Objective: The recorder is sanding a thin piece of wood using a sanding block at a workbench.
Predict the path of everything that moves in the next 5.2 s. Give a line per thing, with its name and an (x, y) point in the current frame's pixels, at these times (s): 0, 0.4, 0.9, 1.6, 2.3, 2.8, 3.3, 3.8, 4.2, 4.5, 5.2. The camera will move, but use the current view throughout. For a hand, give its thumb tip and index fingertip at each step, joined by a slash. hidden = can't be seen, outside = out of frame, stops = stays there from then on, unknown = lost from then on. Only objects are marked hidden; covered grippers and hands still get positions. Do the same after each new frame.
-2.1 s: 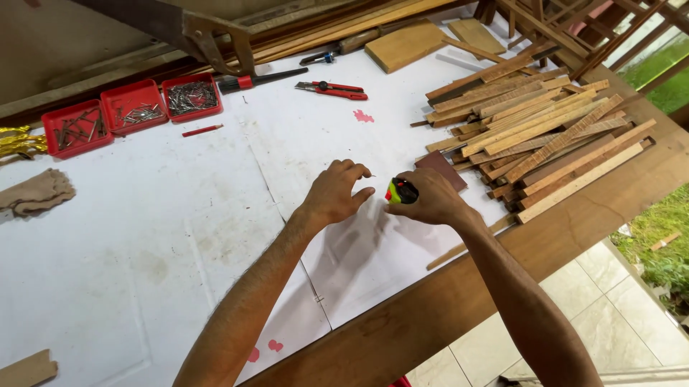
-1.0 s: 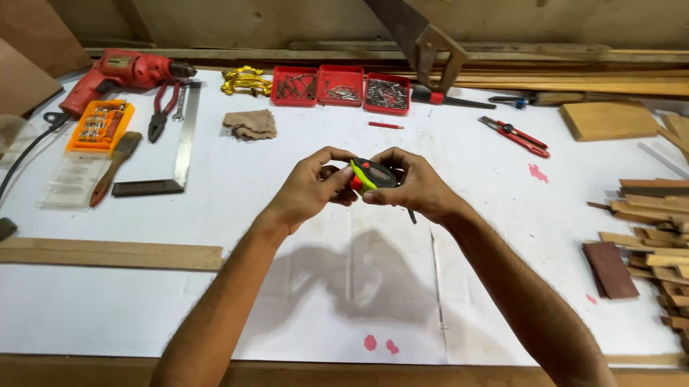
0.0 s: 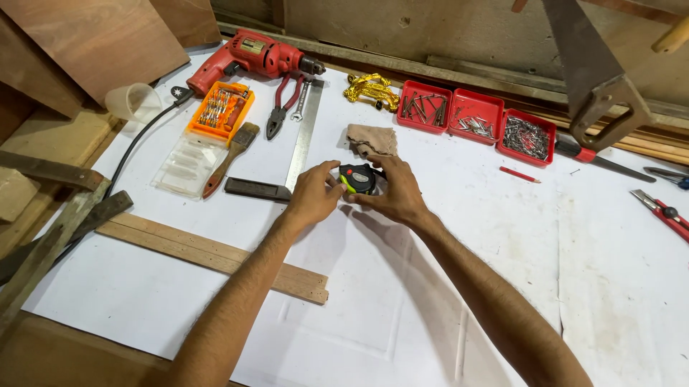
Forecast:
black and neon green tape measure: (357, 178) (336, 181) stops
short thin pale wood strip: hidden hidden hidden hidden hidden outside outside outside outside outside (636, 289)
left hand: (343, 187)/(338, 164) (392, 200)/(388, 170) (584, 300)/(605, 271) outside outside outside outside outside outside outside (625, 273)/(591, 271)
right hand: (352, 201)/(370, 158) (405, 203)/(424, 162) (644, 333)/outside outside outside outside outside outside outside outside (683, 335)/outside

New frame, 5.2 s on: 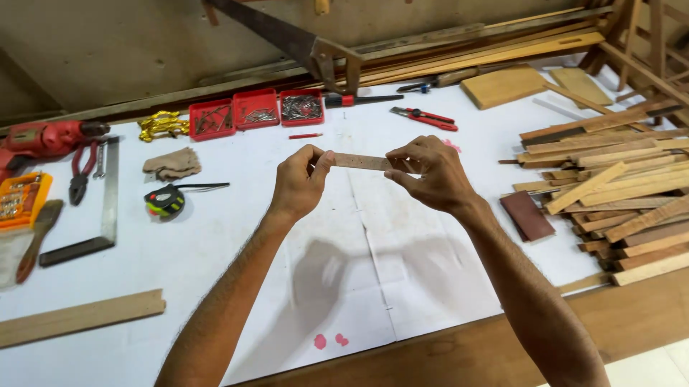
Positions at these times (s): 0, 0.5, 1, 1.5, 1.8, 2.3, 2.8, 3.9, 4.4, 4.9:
black and neon green tape measure: (165, 202) (165, 202) (165, 202) (165, 202) (168, 201) (189, 182) (308, 178) (391, 205) (391, 203) (382, 200)
short thin pale wood strip: (364, 162) (293, 201) (289, 214) (316, 209) stops
left hand: (334, 154)/(328, 165) (269, 205)/(265, 197) (242, 221)/(232, 202) (158, 219)/(120, 187) (169, 218)/(136, 194) (183, 201)/(143, 175) (291, 201)/(284, 187) (277, 214)/(270, 215) (275, 214)/(268, 214) (263, 213)/(259, 213)
right hand: (388, 176)/(389, 161) (314, 208)/(313, 198) (284, 213)/(284, 197) (176, 225)/(175, 190) (160, 218)/(161, 186) (172, 209)/(167, 163) (285, 196)/(297, 177) (376, 211)/(376, 196) (374, 212)/(374, 195) (367, 221)/(371, 191)

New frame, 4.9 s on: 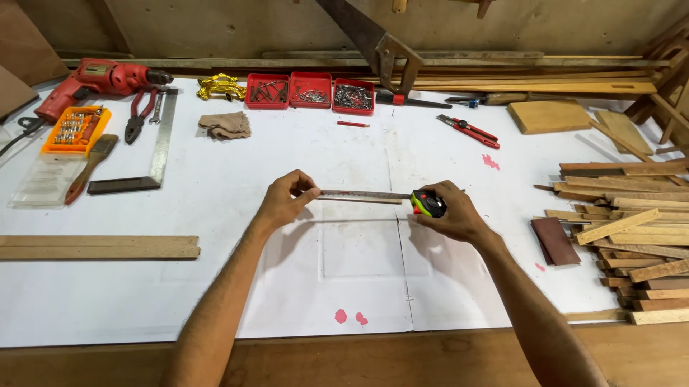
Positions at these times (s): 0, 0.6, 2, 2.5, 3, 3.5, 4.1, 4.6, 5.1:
black and neon green tape measure: (428, 203) (295, 192) (219, 197) stops
short thin pale wood strip: (358, 199) (358, 199) (358, 199) (356, 198) (389, 170) (398, 153) (398, 145) (400, 148) (398, 151)
left hand: (319, 192)/(313, 191) (286, 191)/(279, 179) (266, 174)/(263, 161) (327, 209)/(328, 194) (368, 186)/(368, 165) (403, 202)/(393, 168) (398, 188)/(393, 158) (405, 188)/(396, 151) (471, 203)/(474, 185)
right hand: (415, 219)/(422, 192) (287, 214)/(282, 176) (286, 186)/(286, 149) (387, 210)/(381, 200) (396, 200)/(404, 192) (397, 177)/(403, 166) (396, 169)/(402, 157) (402, 165)/(409, 155) (498, 205)/(507, 192)

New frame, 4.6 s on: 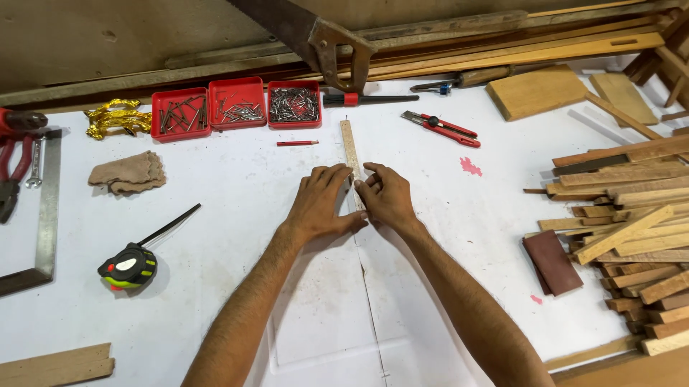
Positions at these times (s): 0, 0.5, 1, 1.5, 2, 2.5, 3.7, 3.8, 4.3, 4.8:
dark red sandpaper block: (552, 262) (552, 262) (547, 269) (529, 274) (484, 247) (353, 244) (352, 197) (353, 192) (353, 160) (352, 154)
left hand: (364, 218)/(348, 169) (448, 229)/(450, 205) (529, 272)/(532, 236) (512, 265)/(513, 251) (444, 263)/(446, 270) (315, 270)/(310, 278) (348, 208)/(327, 183) (350, 222)/(343, 189) (340, 177)/(340, 159) (345, 171)/(339, 153)
right hand: (358, 184)/(367, 167) (482, 229)/(492, 207) (558, 293)/(565, 282) (538, 289)/(555, 261) (506, 257)/(515, 249) (382, 245)/(400, 253) (368, 215)/(362, 195) (368, 210)/(363, 194) (362, 179)/(355, 160) (357, 174)/(353, 155)

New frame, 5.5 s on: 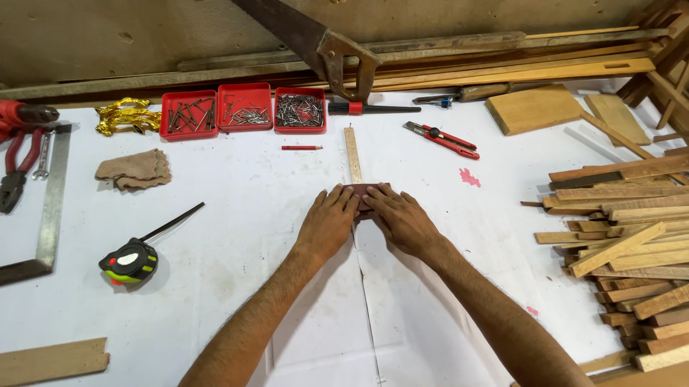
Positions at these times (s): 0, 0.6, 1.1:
dark red sandpaper block: (365, 200) (362, 158) (360, 186)
left hand: (346, 215)/(352, 196) (350, 173)/(349, 158) (346, 203)/(353, 185)
right hand: (373, 218)/(368, 199) (371, 177)/(363, 161) (369, 204)/(366, 186)

